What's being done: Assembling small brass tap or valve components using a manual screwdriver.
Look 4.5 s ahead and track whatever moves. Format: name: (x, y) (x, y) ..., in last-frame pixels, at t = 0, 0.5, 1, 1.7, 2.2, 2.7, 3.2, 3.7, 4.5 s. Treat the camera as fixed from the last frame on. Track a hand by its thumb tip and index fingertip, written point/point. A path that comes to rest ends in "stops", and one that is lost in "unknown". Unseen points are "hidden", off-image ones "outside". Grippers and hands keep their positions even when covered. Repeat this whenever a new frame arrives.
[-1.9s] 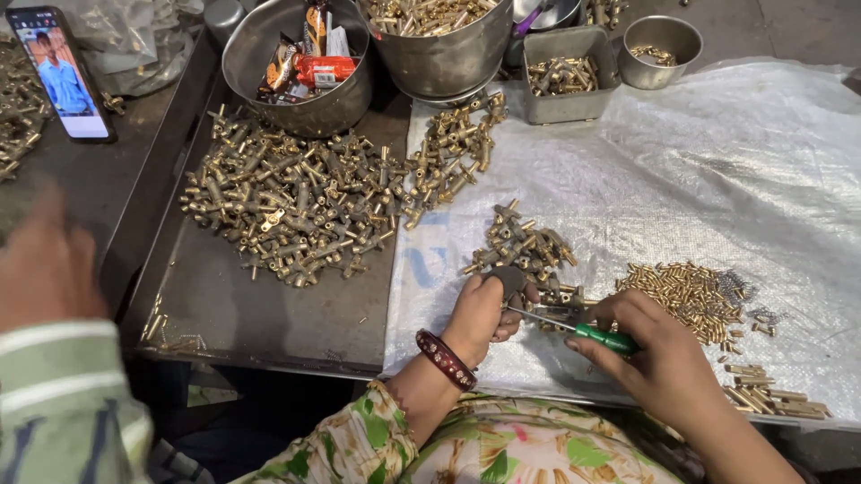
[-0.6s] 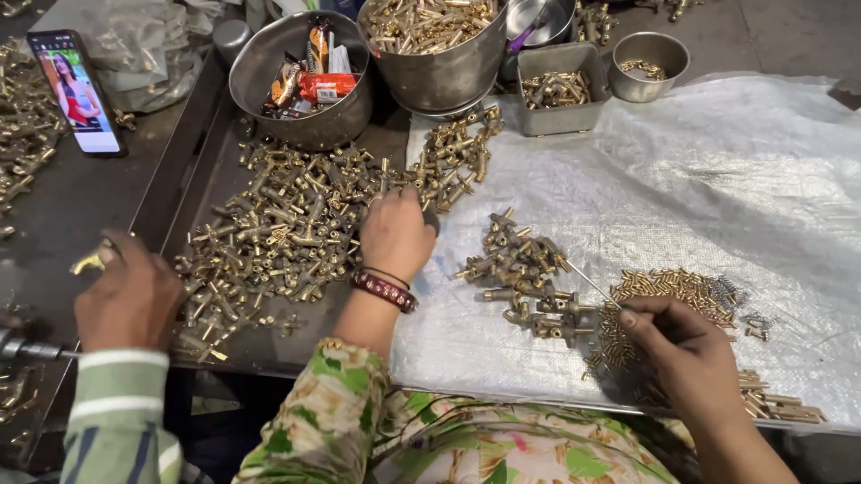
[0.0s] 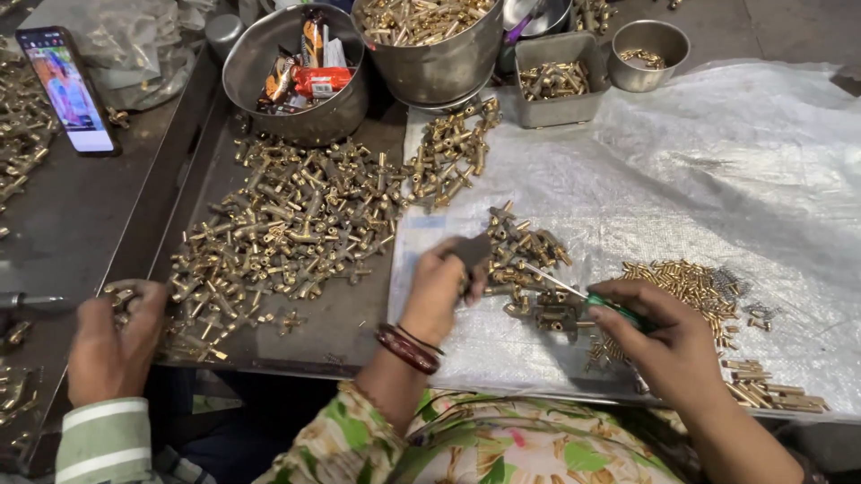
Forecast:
green-handled screwdriver: (588, 297) (556, 321) (559, 322) stops
dark grip pad: (472, 251) (483, 270) (484, 275) (494, 281) stops
brass valve body: (468, 278) (487, 294) (487, 298) (495, 303) stops
left hand: (472, 250)/(479, 257) (490, 258)/(509, 291) (494, 267)/(517, 292) (502, 277)/(522, 299) stops
right hand: (599, 316)/(597, 295) (564, 343)/(566, 316) (569, 341)/(568, 317) (568, 342)/(582, 323) (567, 346)/(580, 324) (565, 349)/(579, 322) (567, 345)/(580, 309) (563, 343)/(578, 311) (567, 345)/(574, 313)

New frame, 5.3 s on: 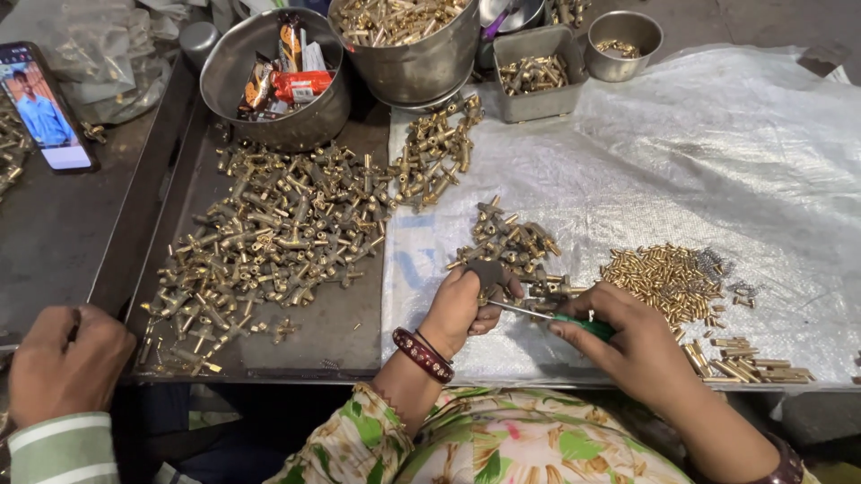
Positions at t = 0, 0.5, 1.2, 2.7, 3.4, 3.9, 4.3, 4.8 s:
green-handled screwdriver: (554, 317) (556, 318) (558, 320) (556, 320) (550, 322) (630, 291) (629, 290) (623, 295)
dark grip pad: (486, 273) (487, 273) (489, 273) (486, 272) (482, 277) (423, 198) (449, 212) (482, 230)
left hand: (495, 270)/(513, 293) (496, 271)/(515, 294) (497, 270)/(516, 293) (495, 271)/(512, 296) (492, 268)/(510, 297) (425, 217)/(420, 178) (357, 244)/(373, 214) (349, 225)/(348, 203)
right hand: (562, 335)/(572, 315) (562, 338)/(576, 318) (562, 339)/(575, 315) (560, 335)/(567, 328) (561, 339)/(560, 327) (634, 305)/(641, 292) (636, 308)/(641, 291) (627, 311)/(635, 295)

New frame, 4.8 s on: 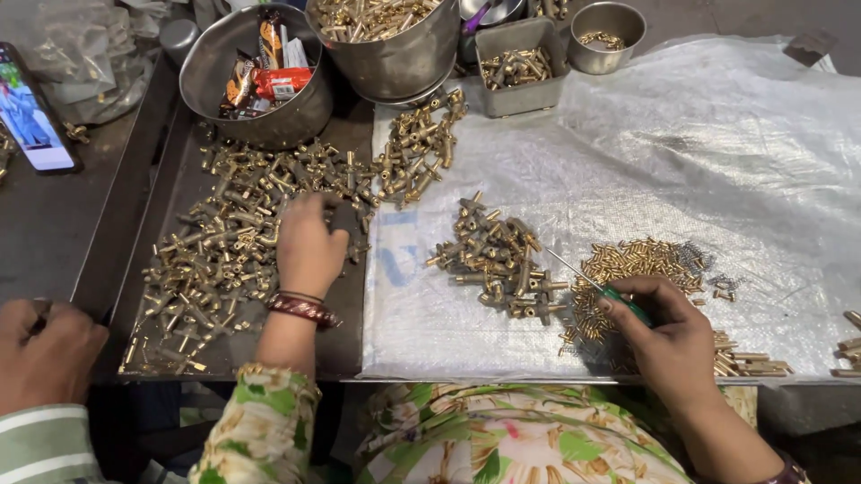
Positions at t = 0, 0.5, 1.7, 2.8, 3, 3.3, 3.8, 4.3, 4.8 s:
green-handled screwdriver: (604, 290) (626, 260) (579, 323) (580, 327) (582, 326) (582, 330) (578, 326) stops
dark grip pad: (465, 228) (498, 245) (501, 263) (512, 274) stops
brass valve body: hidden (493, 279) (505, 290) (512, 299) stops
left hand: (334, 225)/(333, 203) (497, 242)/(506, 242) (509, 252)/(528, 285) (518, 273)/(539, 291) stops
right hand: (609, 306)/(616, 291) (629, 278)/(646, 253) (589, 340)/(590, 317) (583, 346)/(596, 320) (586, 346)/(603, 321) (586, 349)/(605, 321) (581, 347)/(597, 313) (579, 344)/(593, 316) (584, 340)/(600, 304)

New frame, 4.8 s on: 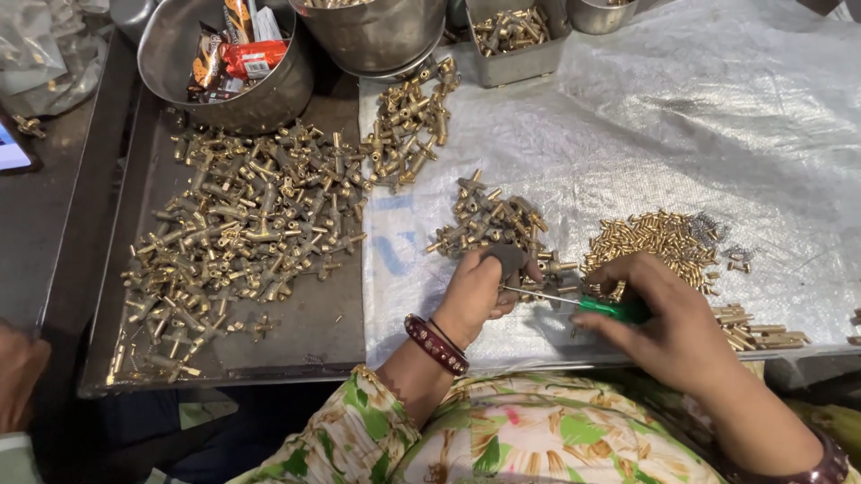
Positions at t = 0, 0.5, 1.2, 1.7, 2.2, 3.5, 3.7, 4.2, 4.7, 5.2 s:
green-handled screwdriver: (580, 302) (575, 299) (570, 300) (570, 302) (570, 302) (570, 299) (567, 304) (568, 306) (572, 309) (620, 271)
dark grip pad: (506, 258) (499, 253) (498, 253) (498, 254) (500, 256) (498, 253) (495, 255) (497, 258) (499, 259) (453, 222)
left hand: (513, 258)/(535, 276) (508, 252)/(526, 273) (500, 253)/(522, 273) (499, 255)/(522, 272) (502, 256)/(523, 274) (495, 257)/(522, 270) (498, 257)/(521, 272) (503, 259)/(524, 279) (506, 263)/(528, 277) (450, 241)/(457, 186)
right hand: (585, 321)/(601, 283) (576, 320)/(591, 289) (576, 318)/(590, 293) (573, 323)/(587, 295) (573, 326)/(587, 295) (579, 321)/(590, 298) (576, 326)/(590, 290) (577, 323)/(585, 300) (582, 318)/(579, 318) (627, 282)/(628, 280)

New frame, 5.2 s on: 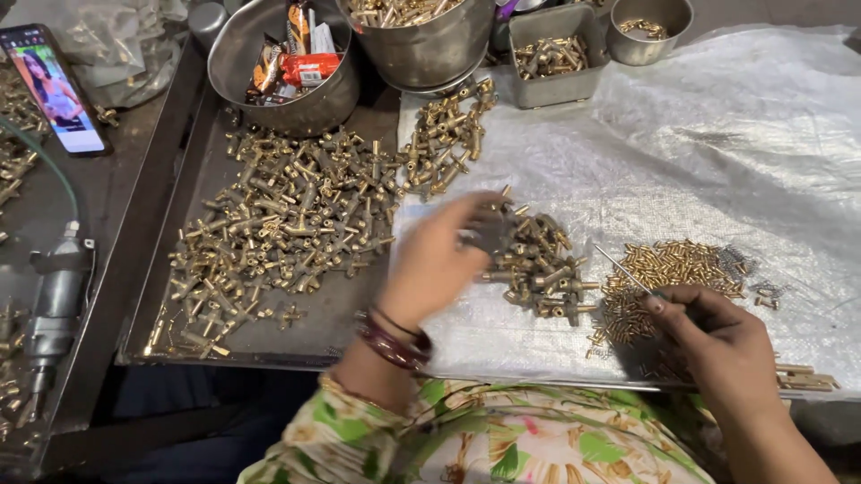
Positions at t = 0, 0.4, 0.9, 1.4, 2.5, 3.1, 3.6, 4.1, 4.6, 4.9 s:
green-handled screwdriver: (648, 292) (641, 292) (590, 304) (582, 324) (581, 328) (581, 327) (581, 328) (577, 330) (581, 328) (582, 325)
dark grip pad: (488, 229) (384, 253) (519, 251) (502, 258) (510, 264) stops
left hand: (484, 246)/(495, 195) (372, 264)/(374, 240) (519, 258)/(526, 263) (510, 246)/(534, 285) (518, 262)/(536, 287) (517, 265)/(535, 287) (518, 267)/(537, 288) stops
right hand: (656, 303)/(656, 302) (650, 308)/(652, 301) (602, 328)/(606, 295) (587, 342)/(597, 321) (596, 352)/(596, 328) (594, 350)/(592, 324) (593, 351)/(593, 328) (582, 350)/(587, 328) (579, 345)/(595, 329) (581, 340)/(602, 324)

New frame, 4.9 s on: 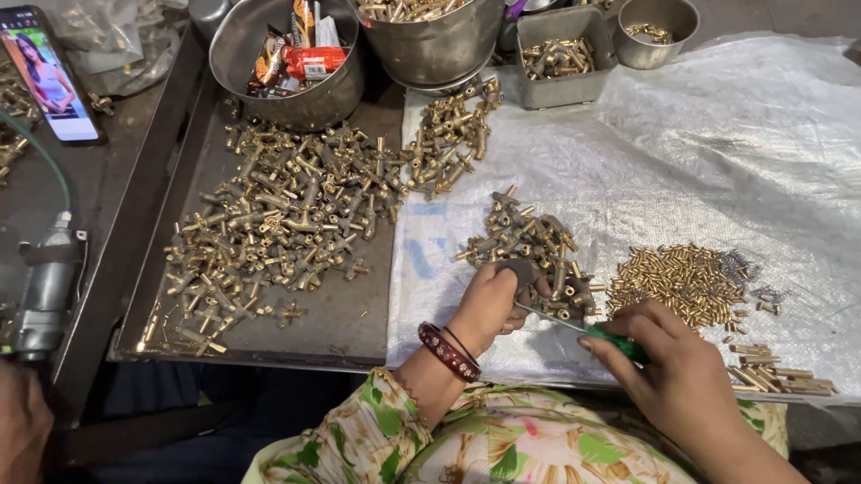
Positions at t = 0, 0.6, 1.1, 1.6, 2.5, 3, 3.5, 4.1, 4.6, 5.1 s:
right hand: (587, 348)/(608, 332) (592, 347)/(609, 327) (593, 350)/(604, 330) (591, 351)/(606, 329) (590, 349)/(608, 332) (593, 356)/(605, 332) (589, 353)/(602, 324) (589, 350)/(611, 333) (599, 351)/(608, 329) (605, 355)/(614, 331)

